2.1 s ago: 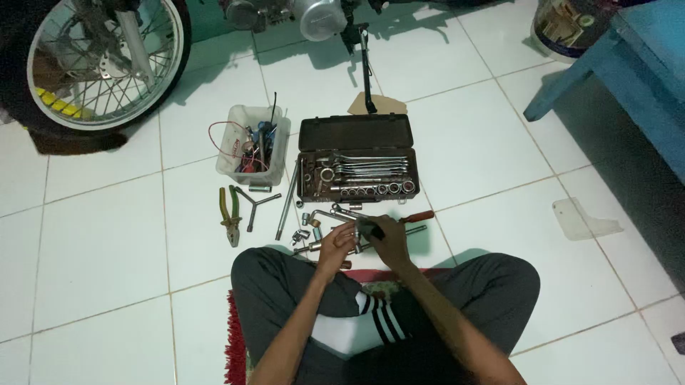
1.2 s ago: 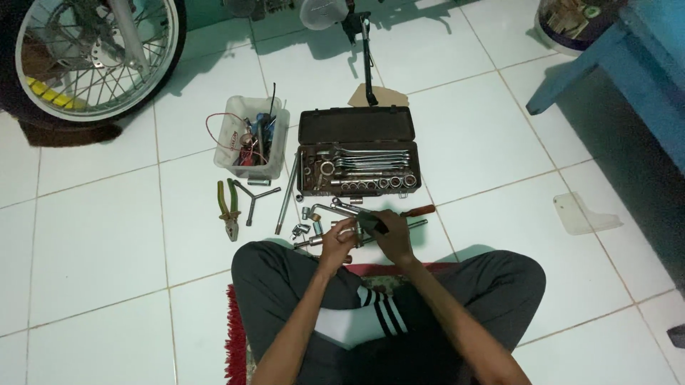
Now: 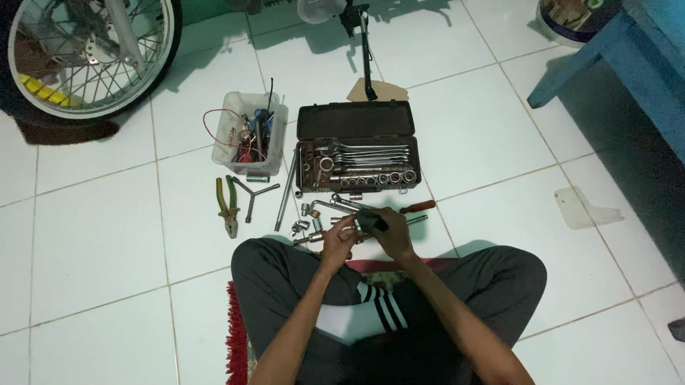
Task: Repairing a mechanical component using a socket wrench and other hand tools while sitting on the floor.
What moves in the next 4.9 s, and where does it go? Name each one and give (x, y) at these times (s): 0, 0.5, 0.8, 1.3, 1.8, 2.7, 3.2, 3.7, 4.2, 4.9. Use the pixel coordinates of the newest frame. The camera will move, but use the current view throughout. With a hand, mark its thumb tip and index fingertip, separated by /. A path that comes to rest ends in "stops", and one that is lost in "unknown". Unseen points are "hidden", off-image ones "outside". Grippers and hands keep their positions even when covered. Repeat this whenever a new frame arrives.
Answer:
dark grey abrasive pad: (369, 220) (367, 223) (367, 225) (368, 225) (385, 209) (368, 221) (366, 223) (383, 210) (367, 224) (368, 224)
chrome socket: (354, 224) (353, 224) (352, 225) (351, 227) (342, 216) (353, 227) (351, 225) (340, 217) (351, 223) (352, 223)
left hand: (360, 234)/(354, 215) (355, 234)/(351, 213) (354, 235)/(350, 213) (355, 233)/(350, 215) (349, 223)/(340, 209) (356, 232)/(351, 216) (355, 232)/(348, 216) (343, 223)/(334, 207) (353, 234)/(347, 214) (353, 230)/(346, 213)
right hand: (369, 225)/(369, 214) (365, 227)/(366, 214) (365, 229)/(365, 215) (367, 231)/(366, 214) (386, 212)/(388, 198) (371, 225)/(370, 212) (370, 226)/(368, 210) (385, 213)/(385, 199) (369, 226)/(366, 212) (372, 225)/(367, 211)

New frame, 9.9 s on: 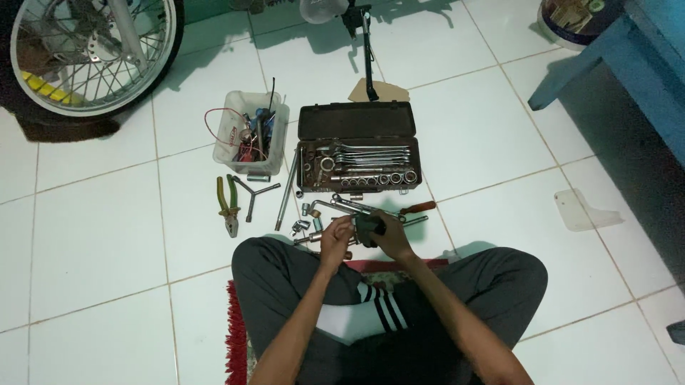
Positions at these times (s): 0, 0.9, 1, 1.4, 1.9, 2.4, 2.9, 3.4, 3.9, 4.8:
dark grey abrasive pad: (368, 227) (382, 216) (375, 220) (372, 221) (363, 235) (374, 220) (373, 221) (367, 225) (372, 219) (368, 224)
left hand: (351, 228)/(349, 216) (367, 239)/(366, 230) (362, 233)/(360, 220) (366, 237)/(360, 227) (346, 224)/(338, 215) (356, 231)/(352, 218) (350, 227)/(346, 216) (350, 227)/(345, 214) (351, 224)/(348, 209) (354, 231)/(348, 214)
right hand: (369, 230)/(368, 216) (384, 220)/(384, 203) (380, 223)/(378, 205) (374, 223)/(373, 208) (358, 242)/(359, 227) (377, 220)/(376, 206) (375, 221)/(375, 206) (368, 227)/(366, 212) (372, 222)/(371, 208) (367, 228)/(365, 214)

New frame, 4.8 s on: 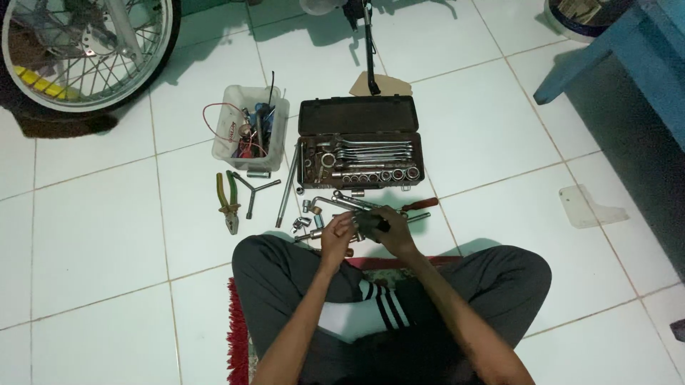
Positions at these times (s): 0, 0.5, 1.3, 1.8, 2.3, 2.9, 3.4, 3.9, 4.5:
dark grey abrasive pad: (370, 222) (372, 222) (371, 222) (371, 222) (379, 215) (374, 220) (380, 201) (376, 205) (378, 213)
chrome socket: (353, 220) (356, 226) (356, 224) (355, 223) (354, 219) (359, 220) (362, 204) (360, 172) (363, 168)
left hand: (357, 229)/(351, 212) (361, 233)/(355, 216) (356, 232)/(352, 214) (357, 230)/(352, 214) (355, 227)/(352, 210) (358, 227)/(356, 216) (365, 211)/(360, 196) (361, 174)/(364, 162) (363, 171)/(365, 159)
right hand: (370, 226)/(368, 212) (372, 225)/(369, 210) (372, 227)/(369, 211) (370, 229)/(371, 210) (378, 216)/(380, 202) (375, 225)/(373, 210) (383, 202)/(380, 187) (375, 208)/(374, 194) (361, 167)/(365, 164)

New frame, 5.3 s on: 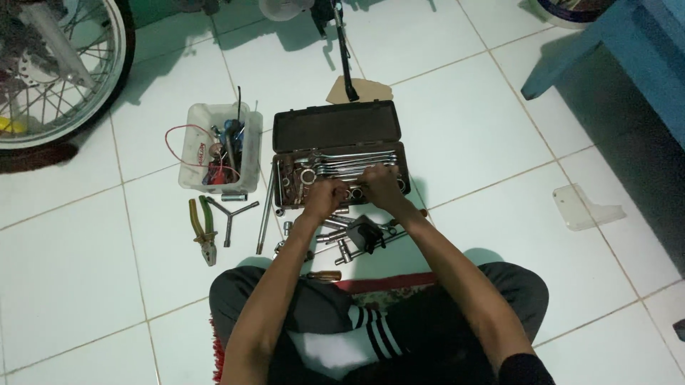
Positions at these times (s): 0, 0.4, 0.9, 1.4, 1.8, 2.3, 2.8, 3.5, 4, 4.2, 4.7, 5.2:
dark grey abrasive pad: (365, 232) (365, 232) (362, 238) (367, 256) (375, 241) (376, 236) (389, 227) (393, 219) (396, 218) (396, 215) (354, 233) (356, 249)
small chrome socket: (344, 224) (344, 224) (344, 224) (344, 224) (344, 224) (344, 224) (344, 224) (357, 226) (365, 228) (368, 228) (335, 257) (327, 255)
left hand: (342, 194)/(348, 190) (343, 191)/(348, 185) (342, 248)/(345, 235) (355, 264)/(353, 238) (344, 238)/(351, 222) (346, 232)/(351, 216) (350, 223)/(356, 213) (365, 225)/(370, 216) (364, 230)/(367, 224) (364, 225)/(369, 219) (338, 249)/(337, 237) (325, 246)/(325, 231)
right hand: (361, 189)/(362, 183) (355, 178)/(363, 181) (364, 247)/(366, 232) (361, 256)/(360, 232) (376, 244)/(373, 230) (380, 236)/(381, 229) (395, 228)/(397, 220) (400, 217)/(404, 215) (401, 220)/(405, 212) (403, 217)/(407, 209) (353, 238)/(359, 222) (362, 249)/(359, 234)

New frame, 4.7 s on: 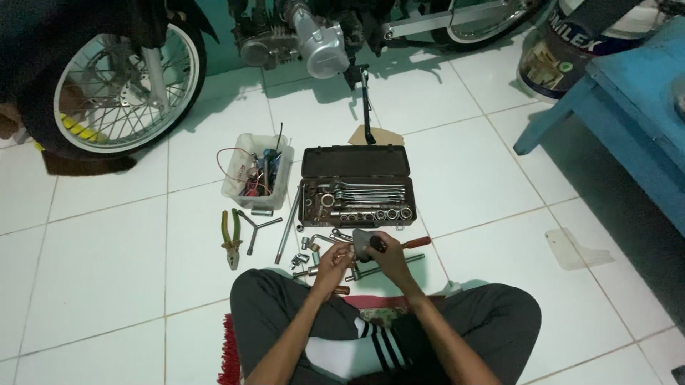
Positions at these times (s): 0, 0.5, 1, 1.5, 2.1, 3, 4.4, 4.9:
dark grey abrasive pad: (366, 244) (366, 258) (363, 260) (369, 253) (368, 253) (363, 258) (362, 258) (366, 254)
right hand: (365, 246)/(371, 234) (372, 258)/(370, 245) (365, 262)/(363, 247) (370, 257)/(369, 242) (371, 255)/(368, 242) (362, 257)/(364, 245) (356, 260)/(361, 247) (367, 253)/(364, 243)

